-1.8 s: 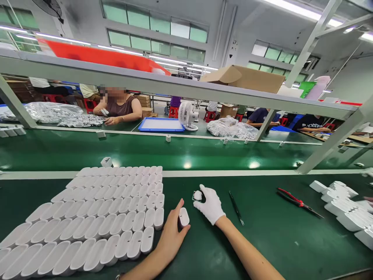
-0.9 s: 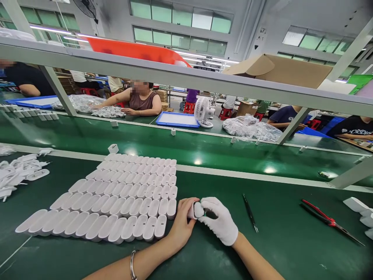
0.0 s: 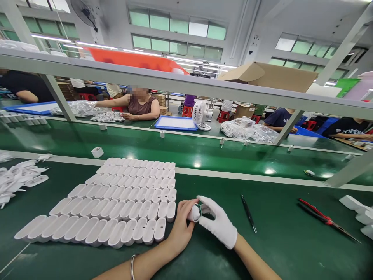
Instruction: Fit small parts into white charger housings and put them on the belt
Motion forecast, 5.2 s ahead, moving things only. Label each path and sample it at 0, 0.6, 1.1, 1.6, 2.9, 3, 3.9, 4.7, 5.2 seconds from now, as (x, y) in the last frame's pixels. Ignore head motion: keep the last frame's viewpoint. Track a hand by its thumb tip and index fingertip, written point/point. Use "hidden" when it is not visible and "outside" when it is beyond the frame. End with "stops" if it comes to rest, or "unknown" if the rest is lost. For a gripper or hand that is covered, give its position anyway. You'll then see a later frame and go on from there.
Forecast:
white charger housing: (193, 213) (196, 213) (195, 215) (201, 220) (207, 214) (205, 212) (206, 217) (213, 220) (219, 191)
black tweezers: (248, 213) (248, 213) (248, 213) (248, 213) (250, 212) (242, 209) (218, 204) (229, 202) (225, 204)
left hand: (191, 221)/(199, 201) (191, 221)/(199, 199) (190, 221)/(198, 198) (199, 225)/(203, 202) (200, 213)/(199, 203) (199, 211)/(199, 203) (201, 215)/(198, 203) (201, 215)/(198, 205) (199, 228)/(199, 207)
right hand: (201, 218)/(199, 197) (208, 218)/(202, 208) (206, 218)/(200, 208) (201, 218)/(196, 199) (246, 210)/(249, 211) (240, 206)/(240, 207) (214, 199)/(215, 201) (223, 192)/(224, 197) (211, 193)/(207, 190)

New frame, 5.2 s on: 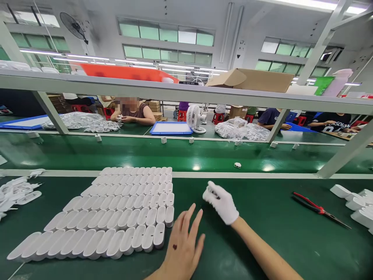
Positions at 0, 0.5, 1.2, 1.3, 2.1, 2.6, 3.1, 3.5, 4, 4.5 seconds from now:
white charger housing: (210, 189) (205, 177) (199, 162) stops
white charger housing: (170, 215) (183, 214) (195, 228) (198, 229) (188, 220) (189, 222) (190, 223) (197, 212) (198, 223) (196, 219)
small white circuit board part: (238, 165) (238, 165) (211, 190) (214, 190) (207, 214) (214, 218) (213, 217) (210, 209) (206, 219) (200, 216)
black tweezers: (222, 203) (218, 205) (218, 205) (218, 205) (218, 205) (218, 205) (218, 205) (218, 205) (215, 209) (214, 200)
left hand: (197, 229)/(197, 208) (180, 220)/(182, 224) (190, 240)/(196, 212) (195, 239)/(198, 214) (187, 220)/(189, 202) (184, 222)/(190, 205) (186, 226)/(192, 205) (200, 223)/(195, 203) (199, 217)/(201, 214) (200, 223)/(200, 215)
right hand: (207, 194)/(204, 191) (214, 164)/(215, 157) (216, 200)/(211, 188) (216, 198)/(213, 187) (200, 227)/(200, 217) (200, 233)/(194, 228) (195, 232)/(194, 211) (197, 220)/(197, 203) (219, 212)/(214, 209) (210, 199)/(212, 197)

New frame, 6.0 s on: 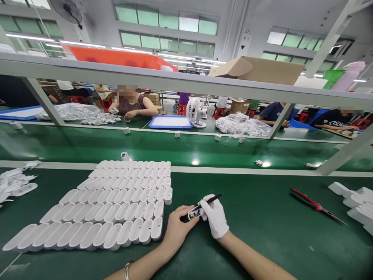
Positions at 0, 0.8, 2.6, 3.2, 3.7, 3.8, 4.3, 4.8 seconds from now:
white charger housing: (194, 213) (191, 214) (179, 157) stops
white charger housing: (168, 195) (168, 195) hidden (189, 208) stops
small white circuit board part: (259, 163) (259, 163) (233, 187) (205, 223) (195, 225) (194, 224) (199, 221) (227, 219)
black tweezers: (209, 201) hidden (215, 196) stops
right hand: (201, 199)/(205, 200) (207, 202)/(204, 190) (224, 195)/(222, 185) (205, 215)/(204, 205) (201, 214)/(197, 206) (201, 214)/(197, 207) (200, 214)/(195, 209) (193, 224)/(193, 196)

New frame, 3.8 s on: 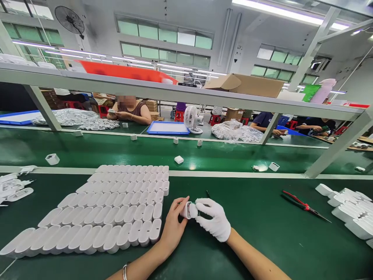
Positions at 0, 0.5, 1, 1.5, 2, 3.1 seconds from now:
white charger housing: (186, 210) (186, 209) (187, 209) (188, 207) (195, 212) (194, 211)
small white circuit board part: (193, 210) (197, 207) (218, 203) (206, 202) (223, 203) (217, 197)
left hand: (184, 217)/(191, 197) (184, 217)/(192, 200) (187, 214)/(191, 202) (191, 213)/(190, 199) (198, 219)/(193, 201) (197, 215)/(194, 207)
right hand: (198, 214)/(194, 207) (198, 214)/(192, 209) (191, 224)/(190, 197) (203, 245)/(187, 212) (196, 223)/(190, 210) (197, 216)/(196, 213)

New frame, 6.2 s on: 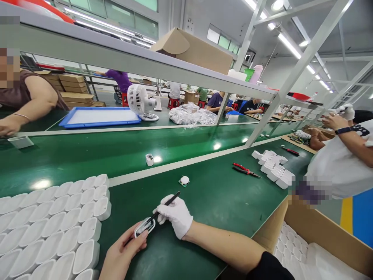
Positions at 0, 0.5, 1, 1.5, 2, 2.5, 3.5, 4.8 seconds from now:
black tweezers: (165, 206) (164, 207) (164, 208) (165, 206) (166, 207) (167, 207) (170, 204) (174, 205)
right hand: (157, 208)/(162, 204) (156, 208)/(161, 205) (156, 209)/(161, 205) (158, 207)/(162, 204) (158, 208)/(161, 205) (158, 208)/(162, 204) (162, 203)/(167, 200) (168, 203)/(172, 202)

